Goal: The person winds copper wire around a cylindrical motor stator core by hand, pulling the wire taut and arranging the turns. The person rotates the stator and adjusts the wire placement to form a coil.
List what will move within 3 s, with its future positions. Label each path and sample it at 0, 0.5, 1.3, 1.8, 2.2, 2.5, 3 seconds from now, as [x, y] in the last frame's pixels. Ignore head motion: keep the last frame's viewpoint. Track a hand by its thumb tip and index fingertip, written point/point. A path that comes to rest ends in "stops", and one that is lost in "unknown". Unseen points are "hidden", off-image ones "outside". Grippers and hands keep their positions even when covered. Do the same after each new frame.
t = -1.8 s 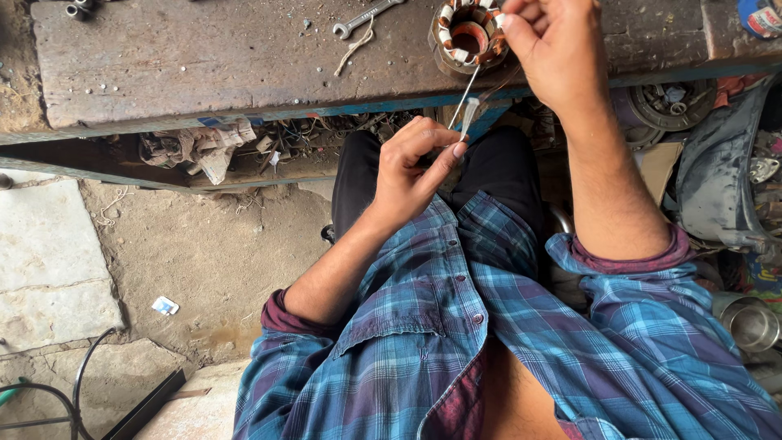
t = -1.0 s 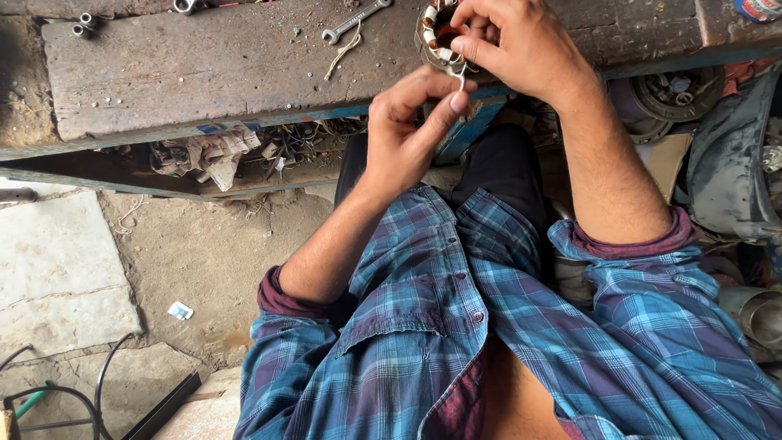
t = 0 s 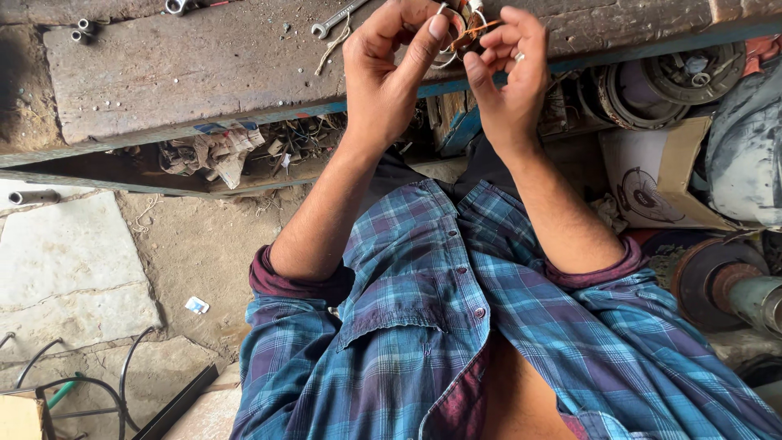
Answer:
white binding string: [445, 56] [442, 56] [443, 58] [447, 58] [453, 56] [456, 54] [465, 46]
copper wire needle: [481, 28] [464, 45] [464, 45] hidden hidden hidden hidden
left hand: [441, 25]/[448, 25] [443, 21]/[445, 20] [440, 24]/[445, 22] [447, 25]/[450, 24] [454, 25]/[458, 23] [458, 23]/[463, 22] [461, 18]/[466, 27]
right hand: [466, 60]/[504, 18] [455, 64]/[473, 55] [463, 54]/[472, 41] [462, 50]/[472, 49] [466, 53]/[473, 55] [466, 51]/[475, 46] [465, 55]/[474, 58]

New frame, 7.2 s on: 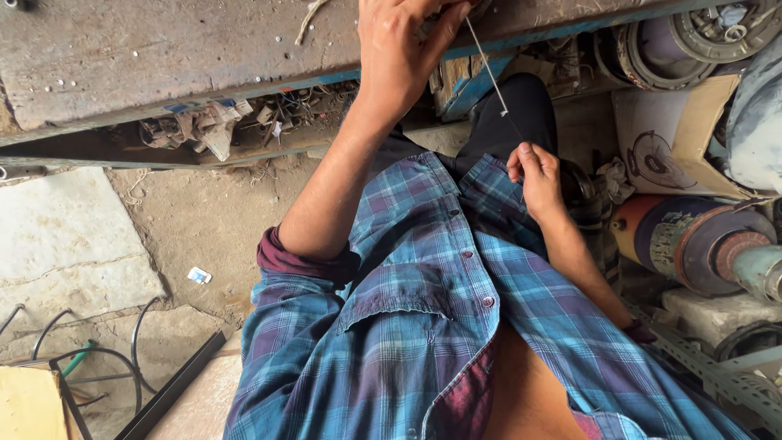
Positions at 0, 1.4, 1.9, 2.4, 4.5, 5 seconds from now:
motor stator with copper windings: [464, 5] [450, 3] [443, 14] stops
white binding string: [486, 66] [495, 88] [480, 92] [445, 74] [463, 72] [462, 71]
copper wire needle: [516, 131] hidden [597, 213] [511, 121] hidden hidden
left hand: [463, 9]/outside [447, 27]/outside [496, 171]/[494, 136] [480, 157]/[474, 145] [495, 164]/[494, 124] [496, 161]/[493, 126]
right hand: [525, 143]/[512, 165] [619, 165]/[595, 201] [612, 271]/[548, 177] [541, 108]/[543, 87] unknown

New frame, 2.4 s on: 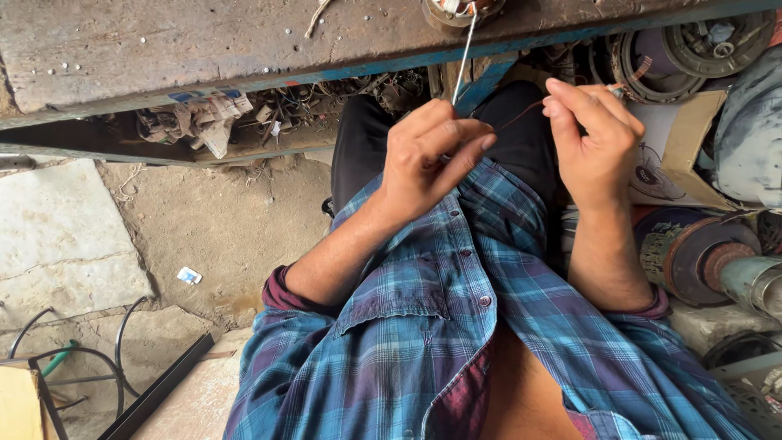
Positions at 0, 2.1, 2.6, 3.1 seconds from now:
white binding string: [463, 61] [481, 60] [480, 59] [468, 18]
copper wire needle: [523, 112] hidden hidden [494, 2]
left hand: [492, 145]/[488, 132] [506, 153]/[509, 112] [507, 150]/[508, 113] [476, 70]/[467, 18]

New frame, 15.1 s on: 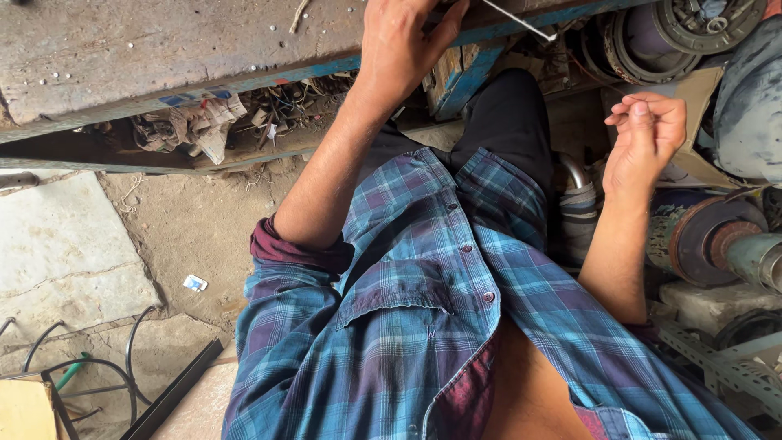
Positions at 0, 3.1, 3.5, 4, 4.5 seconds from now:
white binding string: [518, 20] [488, 65] [466, 52] [457, 40] [450, 32]
copper wire needle: [586, 71] [513, 132] [517, 113] [527, 71] [509, 42]
left hand: [462, 6]/outside [462, 25]/outside [492, 131]/[500, 114] [487, 102]/[486, 85] [476, 85]/[474, 63]
right hand: [642, 104]/[645, 107] [530, 161]/[526, 167] [552, 147]/[550, 150] [566, 15]/outside [544, 28]/[544, 17]

